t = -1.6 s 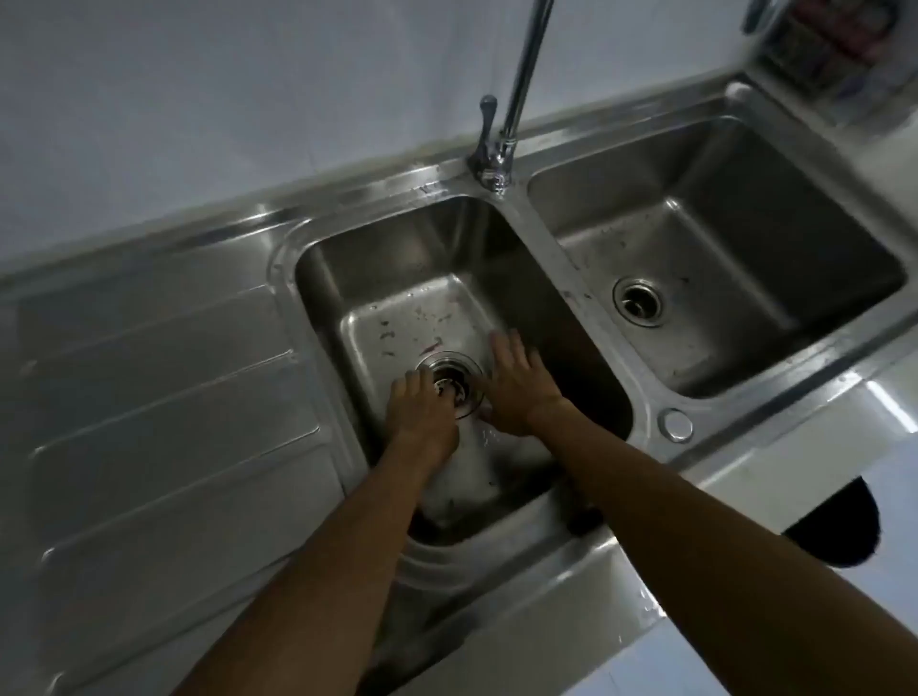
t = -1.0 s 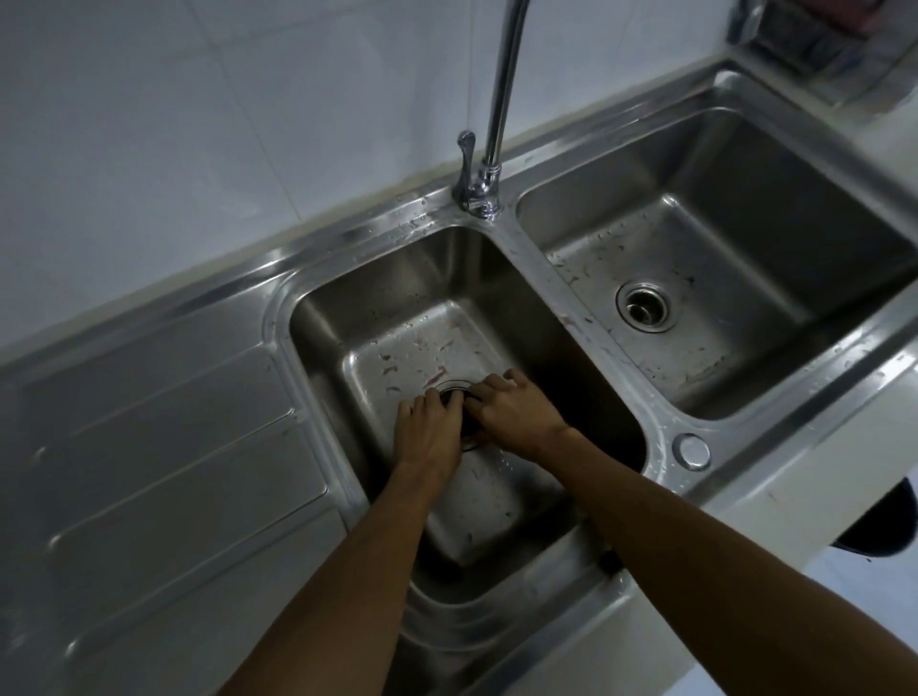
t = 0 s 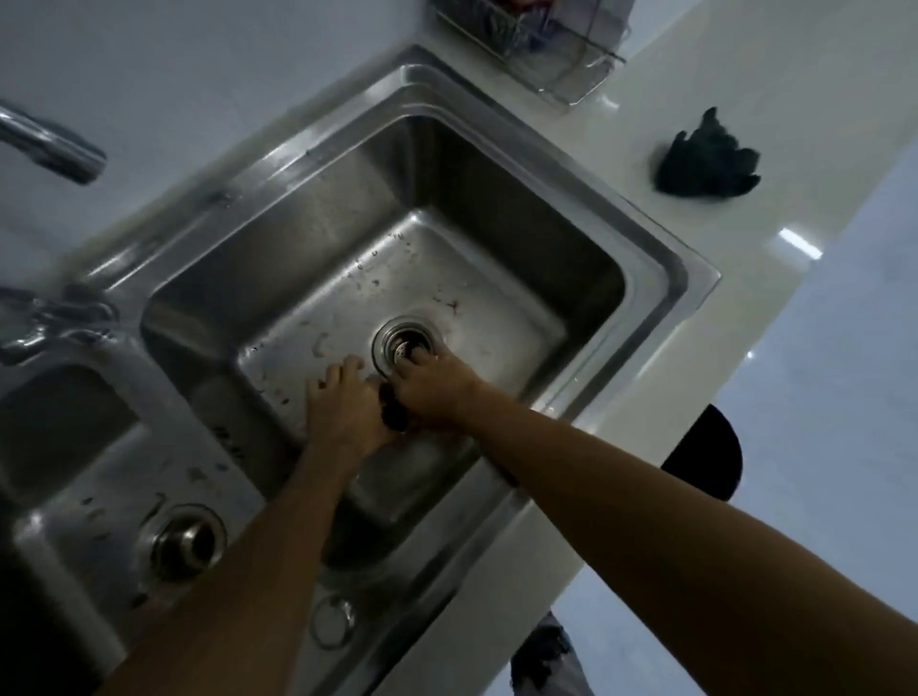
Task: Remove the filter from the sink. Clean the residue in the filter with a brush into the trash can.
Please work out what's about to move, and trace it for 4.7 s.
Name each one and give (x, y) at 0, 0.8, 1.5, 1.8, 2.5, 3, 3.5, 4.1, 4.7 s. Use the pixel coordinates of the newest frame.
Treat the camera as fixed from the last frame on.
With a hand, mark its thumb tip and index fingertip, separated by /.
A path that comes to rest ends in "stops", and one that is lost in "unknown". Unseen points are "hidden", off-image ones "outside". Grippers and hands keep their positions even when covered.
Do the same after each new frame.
perforated metal sink filter: (393, 406) (385, 410) (385, 410) (385, 410) (385, 410) (385, 410) (397, 411) (796, 283) (752, 404)
perforated metal sink filter: (407, 349) (409, 347) (455, 359) (457, 359) (457, 359) (457, 359) (457, 359) (457, 359) hidden
thin red brush: hidden (598, 40) (598, 40) (598, 40) (590, 31) (536, 150) (449, 341) outside (785, 423)
left hand: (410, 418)/(385, 383) (437, 368)/(398, 339) (476, 375)/(434, 333) (496, 320)/(434, 250) (619, 126)/(551, 36) (427, 306)/(373, 258) (401, 440)/(386, 379) (821, 325)/(782, 228) (754, 427)/(746, 388)
right hand: (403, 395)/(399, 368) (429, 363)/(414, 341) (471, 377)/(442, 322) (485, 294)/(464, 245) (623, 63)/(594, 33) (545, 134)/(525, 109) (445, 349)/(440, 344) outside (798, 422)/(785, 414)

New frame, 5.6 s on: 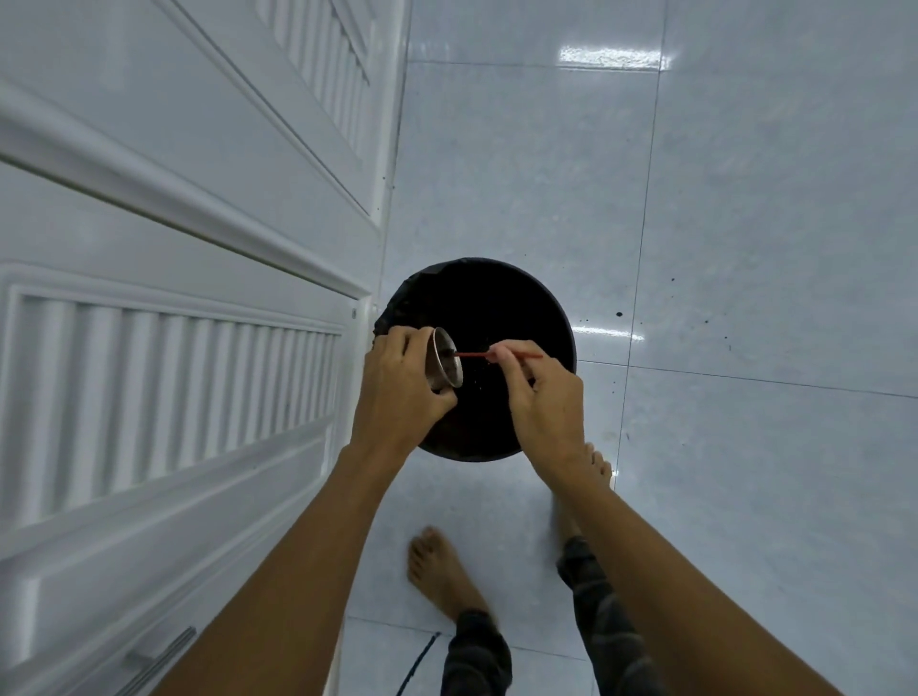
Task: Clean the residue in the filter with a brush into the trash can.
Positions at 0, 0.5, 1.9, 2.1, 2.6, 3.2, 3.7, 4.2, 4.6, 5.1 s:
perforated metal sink filter: (442, 360) (446, 356) (459, 361) (464, 362) (451, 365) (452, 372) (463, 380) (410, 320) hidden hidden
thin red brush: (491, 356) (503, 357) (533, 353) (538, 354) (518, 359) (521, 362) (519, 369) (596, 286) hidden hidden
left hand: (454, 389)/(429, 333) (466, 384)/(434, 332) (477, 381)/(452, 335) (482, 378)/(456, 337) (473, 395)/(444, 341) (471, 401)/(445, 346) (482, 399)/(446, 358) (467, 343)/(384, 289) unknown
right hand: (506, 351)/(494, 349) (496, 351)/(483, 356) (532, 341)/(515, 352) (542, 341)/(526, 350) (522, 350)/(501, 360) (527, 353)/(515, 356) (513, 362)/(500, 367) (612, 272)/(578, 274) unknown

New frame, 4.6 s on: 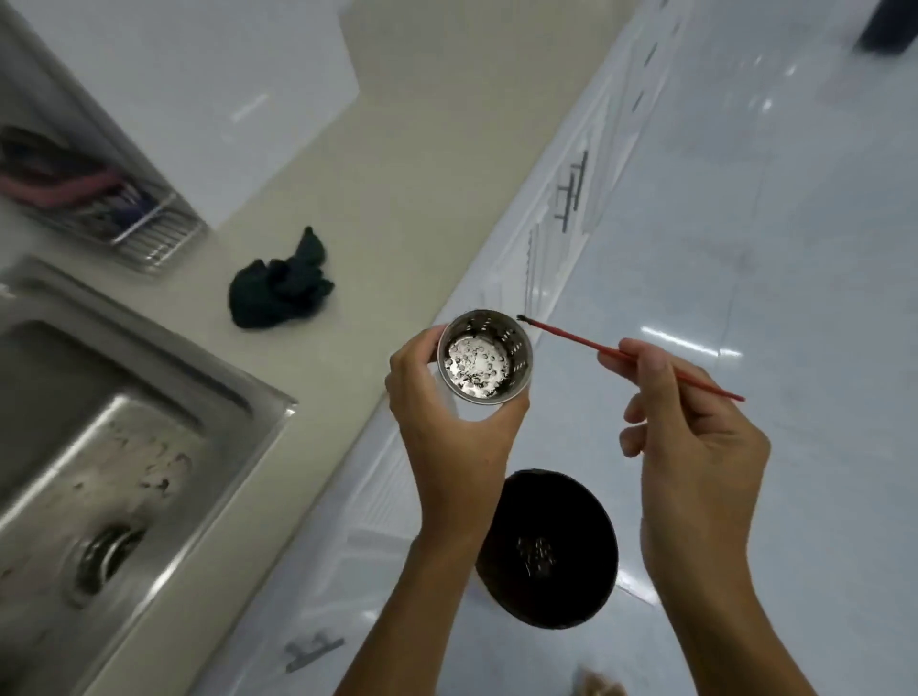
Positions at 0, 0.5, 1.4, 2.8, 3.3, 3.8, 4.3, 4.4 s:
perforated metal sink filter: (483, 357) outside hidden hidden hidden hidden hidden hidden
perforated metal sink filter: (118, 554) (118, 554) (118, 554) (589, 506) (554, 532) (542, 532) (547, 525) (551, 528)
thin red brush: (631, 357) (77, 462) outside (648, 555) (588, 565) (583, 570) (598, 555) (596, 558)
left hand: (529, 382)/(454, 332) (12, 534)/outside (99, 626)/(59, 538) (608, 551)/(594, 479) (569, 562)/(550, 494) (553, 561)/(546, 511) (557, 549)/(543, 503) (560, 549)/(549, 499)
right hand: (668, 353)/(637, 342) (95, 451)/(77, 448) outside (638, 554)/(640, 535) (588, 566)/(583, 555) (581, 566)/(571, 559) (606, 553)/(596, 549) (595, 552)/(585, 547)

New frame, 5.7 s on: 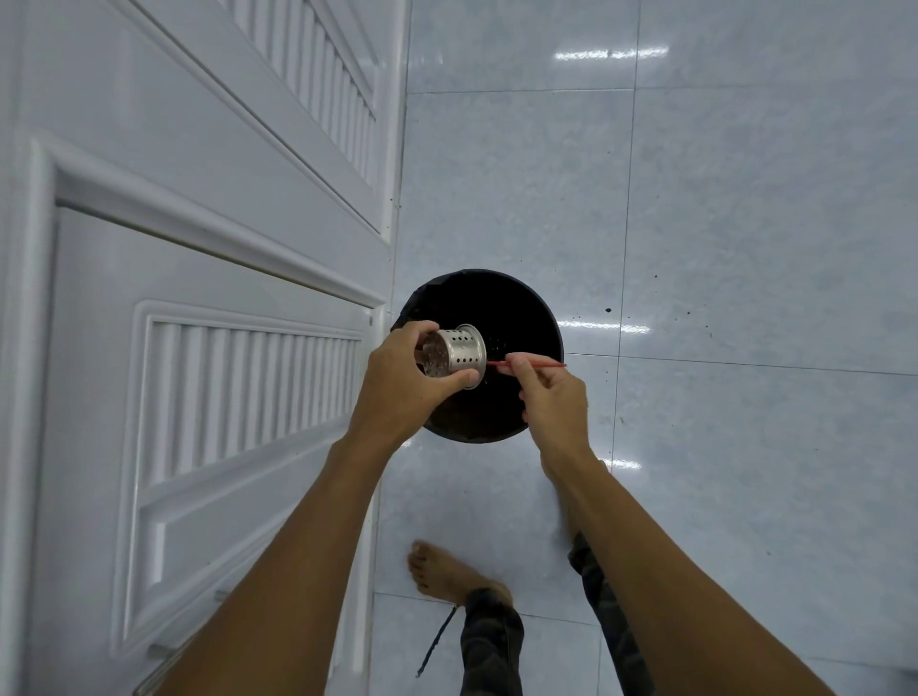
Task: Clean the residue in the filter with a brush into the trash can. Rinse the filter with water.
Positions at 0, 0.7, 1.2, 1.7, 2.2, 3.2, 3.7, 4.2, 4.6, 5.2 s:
perforated metal sink filter: (453, 354) (421, 368) (429, 386) outside outside hidden hidden hidden hidden outside
thin red brush: (519, 364) (482, 351) (508, 367) hidden hidden outside outside outside outside outside
left hand: (475, 375)/(437, 324) (452, 389)/(410, 340) (462, 409)/(418, 367) outside outside outside outside outside outside unknown
right hand: (518, 356)/(504, 358) (495, 342)/(486, 338) (519, 364)/(511, 356) unknown

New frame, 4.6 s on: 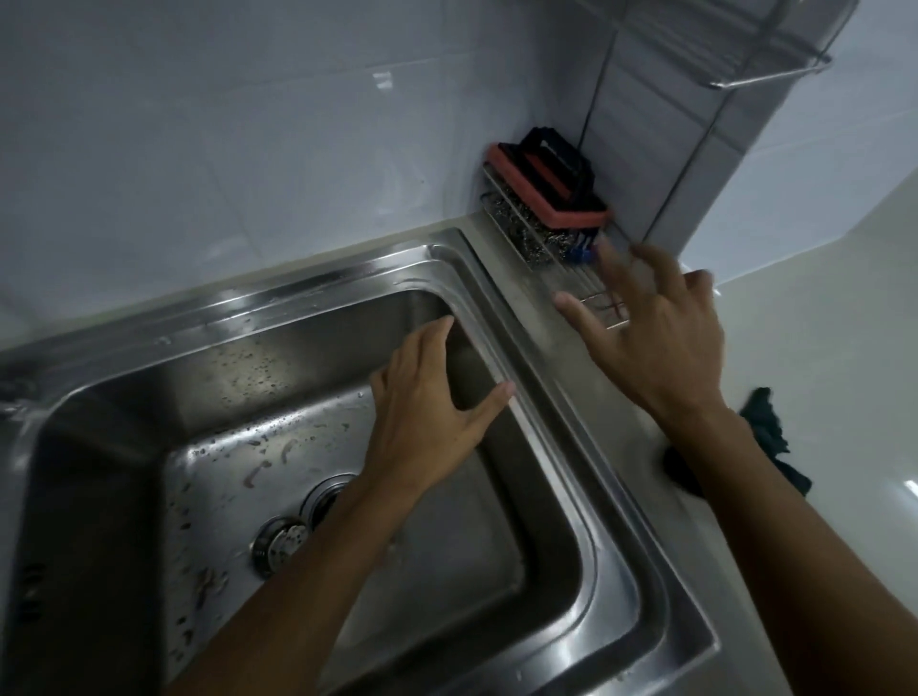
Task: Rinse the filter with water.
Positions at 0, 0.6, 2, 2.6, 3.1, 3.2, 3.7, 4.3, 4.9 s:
perforated metal sink filter: (283, 547) hidden (303, 501) (295, 493) (292, 528) (270, 579) (263, 638) stops
perforated metal sink filter: hidden (363, 521) (363, 521) (363, 521) (363, 521) (363, 521) (358, 525) (338, 509) (325, 515)
left hand: (512, 382)/(451, 310) outside (113, 469)/(119, 416) (115, 465)/(114, 407) stops
right hand: (568, 295)/(604, 247) outside (269, 529)/(306, 462) (281, 465)/(279, 486) (261, 509)/(277, 514) (235, 610)/(264, 557) (344, 558)/(361, 482) (322, 535)/(348, 476) (300, 554)/(330, 485)

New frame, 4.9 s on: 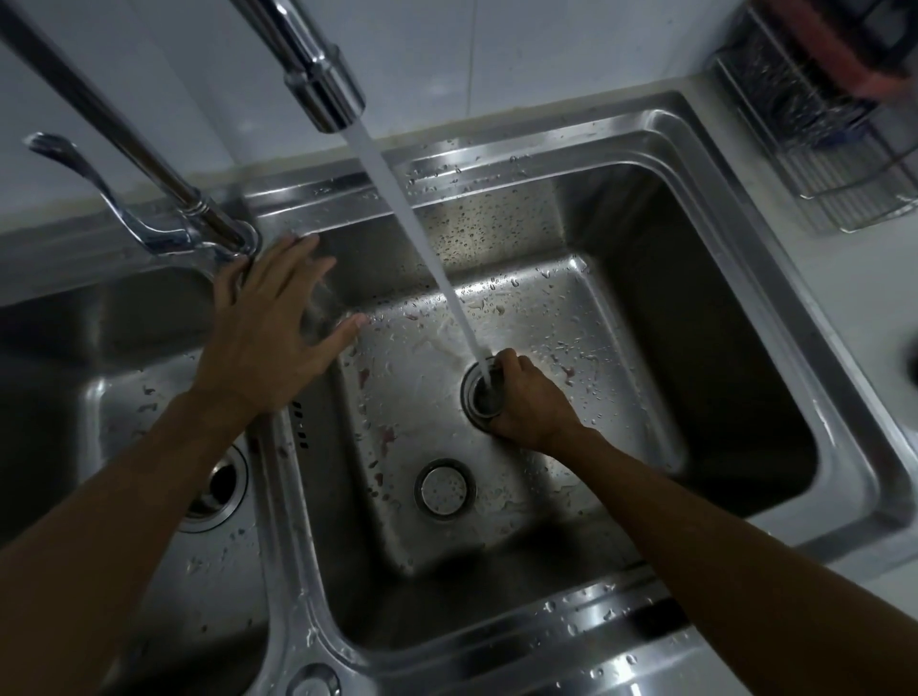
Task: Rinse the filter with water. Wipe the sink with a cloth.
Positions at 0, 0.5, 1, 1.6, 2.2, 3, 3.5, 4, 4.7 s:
perforated metal sink filter: (488, 392) (485, 395) (525, 404) (507, 442) stops
dark green cloth: outside outside outside outside outside outside outside (739, 436) (238, 313)
chrome faucet lever: (95, 187) (95, 187) (95, 187) (95, 187) (102, 188) (106, 207) stops
left hand: (358, 317)/(328, 258) (357, 317)/(326, 257) (359, 317)/(326, 257) (356, 316)/(323, 255) (66, 164)/(25, 118) (364, 303)/(283, 235) outside/(907, 263) (620, 417)/(563, 353) (341, 616)/(269, 540)
right hand: (477, 423)/(498, 365) (487, 406)/(494, 363) (513, 428)/(534, 381) (516, 488)/(491, 396) (192, 255)/(190, 214) (419, 302)/(405, 230) outside (765, 403)/(719, 376) (215, 313)/(211, 277)

